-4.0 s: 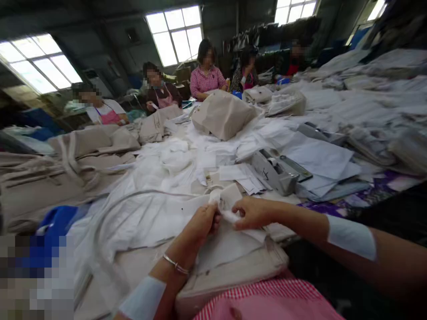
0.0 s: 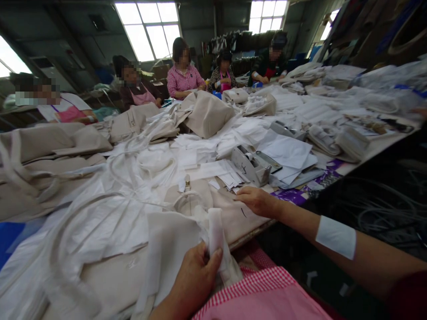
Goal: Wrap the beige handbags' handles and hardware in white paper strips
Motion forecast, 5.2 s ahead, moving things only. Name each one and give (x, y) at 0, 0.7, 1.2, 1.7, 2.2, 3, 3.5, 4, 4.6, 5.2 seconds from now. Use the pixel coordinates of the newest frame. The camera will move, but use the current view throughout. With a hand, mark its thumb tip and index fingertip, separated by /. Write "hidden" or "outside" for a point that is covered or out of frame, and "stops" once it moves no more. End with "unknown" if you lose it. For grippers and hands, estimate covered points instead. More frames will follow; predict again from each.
beige handbag with white-wrapped straps: (187, 244) (187, 246) (190, 244) (188, 247) (177, 258) (174, 261) (172, 262) (176, 259) (177, 256) (174, 255)
small brown and white paper strip: hidden (229, 200) (224, 229) (222, 232) hidden hidden hidden (200, 250) (200, 251) (195, 251)
left hand: (220, 249)/(218, 262) (217, 248)/(216, 262) (213, 251)/(214, 264) (218, 250)/(218, 260) (218, 254)/(215, 262) (213, 259)/(216, 271) (212, 261)/(216, 269) (201, 250)/(202, 253) (213, 253)/(215, 257) (213, 250)/(213, 260)

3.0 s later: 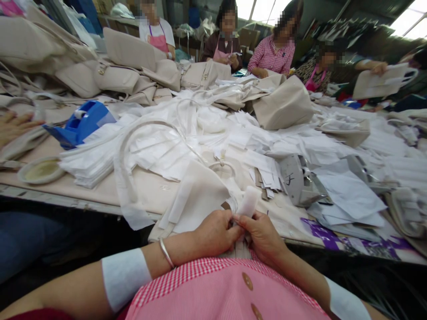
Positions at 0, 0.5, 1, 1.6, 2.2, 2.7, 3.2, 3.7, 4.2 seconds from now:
small brown and white paper strip: hidden hidden (233, 213) (232, 215) (231, 211) (240, 215) (243, 219) (230, 221) (230, 219)
left hand: (244, 228)/(241, 238) (247, 229)/(245, 237) (239, 215)/(234, 217) (246, 224)/(239, 227) (250, 222)/(243, 228) (250, 219)/(240, 225) (248, 220)/(240, 227) (238, 225)/(240, 229) (243, 220)/(242, 229)
right hand: (233, 216)/(233, 215) (238, 215)/(237, 216) (241, 212)/(239, 212) (241, 212)/(241, 213) (240, 210)/(237, 210) (253, 221)/(251, 229) (260, 243)/(249, 227) (235, 218)/(235, 224) (239, 216)/(231, 222)

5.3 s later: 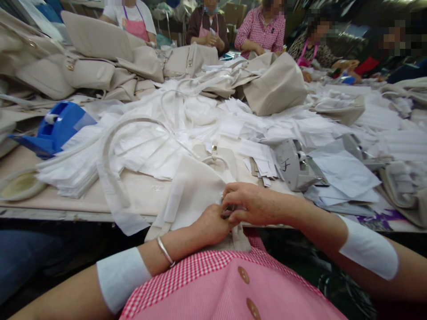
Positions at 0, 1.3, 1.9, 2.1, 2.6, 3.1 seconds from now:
right hand: (232, 218)/(226, 214) (231, 220)/(230, 215) (227, 210)/(230, 211) (232, 209)/(230, 205) (232, 211)/(235, 216) (231, 214)/(235, 216)

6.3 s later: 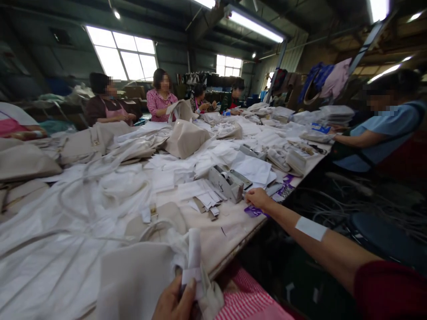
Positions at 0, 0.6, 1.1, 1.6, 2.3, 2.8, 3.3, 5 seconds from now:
beige handbag with white-wrapped straps: (153, 276) (157, 290) (156, 291) (155, 290) (159, 288) (153, 291) (158, 297) (179, 269)
small brown and white paper strip: (191, 276) (190, 275) (191, 275) (191, 276) (191, 272) (191, 272) (193, 270) (207, 228)
left hand: (197, 271)/(200, 282) (197, 276)/(202, 288) (197, 279)/(201, 290) (197, 277)/(201, 290) (195, 273)/(201, 289) (200, 285)/(203, 285) (168, 261)/(181, 268) outside
right hand: (243, 193)/(245, 198) (196, 274)/(203, 281) (195, 275)/(206, 280) (198, 277)/(202, 280) (201, 258)/(200, 264) (182, 278)/(187, 279) (183, 273)/(183, 279) (211, 237)/(211, 238)

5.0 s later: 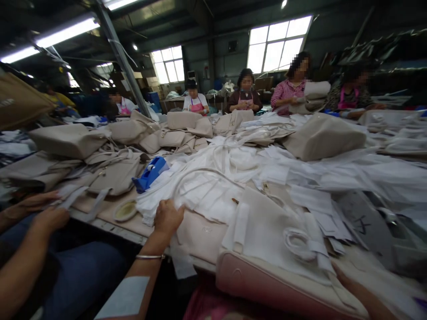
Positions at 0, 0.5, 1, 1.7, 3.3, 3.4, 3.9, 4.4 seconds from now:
beige handbag with white-wrapped straps: (277, 253) (281, 259) (286, 269) (308, 273) (314, 283) (297, 269) (299, 267) (299, 275)
left hand: (185, 206)/(177, 203) (172, 205)/(170, 204) (194, 188)/(195, 191) (288, 241)/(290, 263) (250, 57)/(240, 91) (257, 138)/(246, 140) (265, 191)/(261, 193) (266, 218)/(265, 230)

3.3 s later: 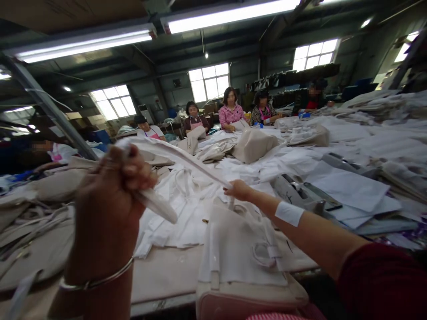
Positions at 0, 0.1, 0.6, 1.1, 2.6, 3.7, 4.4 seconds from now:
beige handbag with white-wrapped straps: (244, 258) (240, 255) (236, 252) (241, 259) (238, 263) stops
left hand: (133, 147)/(143, 155) (172, 174)/(171, 174) (206, 203)/(206, 206) (214, 224)/(217, 235) (227, 242)/(226, 249) (228, 236)/(230, 239) (221, 237)/(221, 246)
right hand: (227, 189)/(228, 189) (231, 196)/(231, 190) (217, 231)/(221, 237) unknown

